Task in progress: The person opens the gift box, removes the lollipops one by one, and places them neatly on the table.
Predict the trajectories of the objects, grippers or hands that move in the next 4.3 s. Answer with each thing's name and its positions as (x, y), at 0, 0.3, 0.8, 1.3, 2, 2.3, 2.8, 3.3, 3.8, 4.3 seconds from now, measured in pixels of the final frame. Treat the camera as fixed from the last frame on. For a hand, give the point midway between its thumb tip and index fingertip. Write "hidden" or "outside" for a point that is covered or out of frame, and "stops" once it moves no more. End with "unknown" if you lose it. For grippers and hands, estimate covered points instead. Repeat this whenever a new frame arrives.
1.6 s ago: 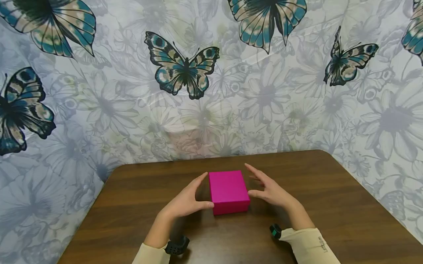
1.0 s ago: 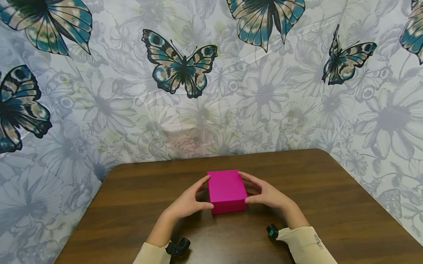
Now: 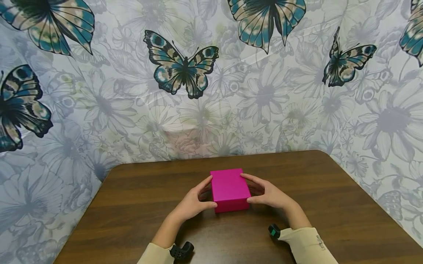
pink box lid: (231, 186) (231, 185) (231, 183) (231, 179) (230, 177) (232, 176) (230, 169) (232, 171) (228, 176) (223, 174)
left hand: (215, 190) (214, 190) (214, 187) (214, 184) (212, 181) (211, 181) (211, 178) (211, 177) (210, 175) (206, 172)
right hand: (245, 188) (245, 187) (245, 185) (246, 182) (244, 178) (245, 175) (245, 174) (246, 172) (243, 173) (241, 168)

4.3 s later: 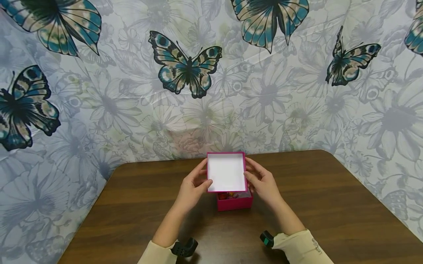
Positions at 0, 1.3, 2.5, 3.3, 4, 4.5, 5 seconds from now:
pink box lid: (227, 172) (198, 168) (180, 174) (174, 184) (177, 192) (178, 195) (179, 196)
left hand: (209, 171) (181, 163) (162, 165) (160, 173) (163, 183) (164, 188) (164, 191)

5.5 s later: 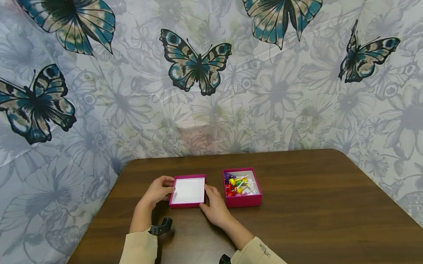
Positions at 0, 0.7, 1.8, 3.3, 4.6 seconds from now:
left hand: (173, 186) (168, 168) (198, 160) (231, 188) (230, 190)
right hand: (201, 195) (198, 190) (232, 163) (232, 180) (229, 194)

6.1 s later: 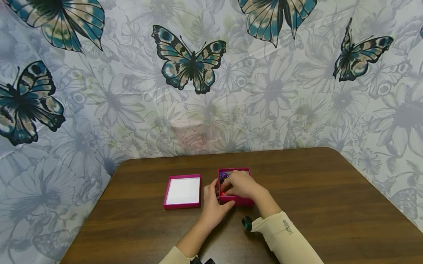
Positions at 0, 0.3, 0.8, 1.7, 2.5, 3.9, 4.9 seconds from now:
red lollipop: (223, 194) (224, 191) (227, 180) (254, 161) (262, 162) (264, 171) (264, 169)
right hand: (222, 195) (222, 193) (226, 180) (253, 161) (261, 160) (263, 167) (264, 166)

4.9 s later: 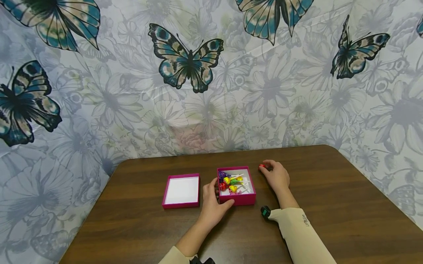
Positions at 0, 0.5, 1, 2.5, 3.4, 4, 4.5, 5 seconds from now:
right hand: (262, 165) (263, 165) (265, 163) (245, 153) (229, 171) (227, 178) (227, 181) (227, 182)

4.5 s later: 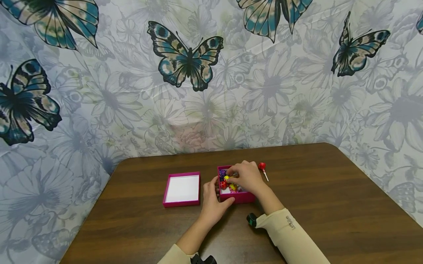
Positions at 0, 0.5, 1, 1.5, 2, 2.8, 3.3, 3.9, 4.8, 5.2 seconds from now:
yellow lollipop: (227, 178) (228, 178) (227, 179) (228, 177) (231, 169) (255, 159) (270, 160) (274, 163) stops
right hand: (227, 179) (227, 181) (227, 181) (227, 180) (231, 172) (253, 160) (270, 161) (275, 163) stops

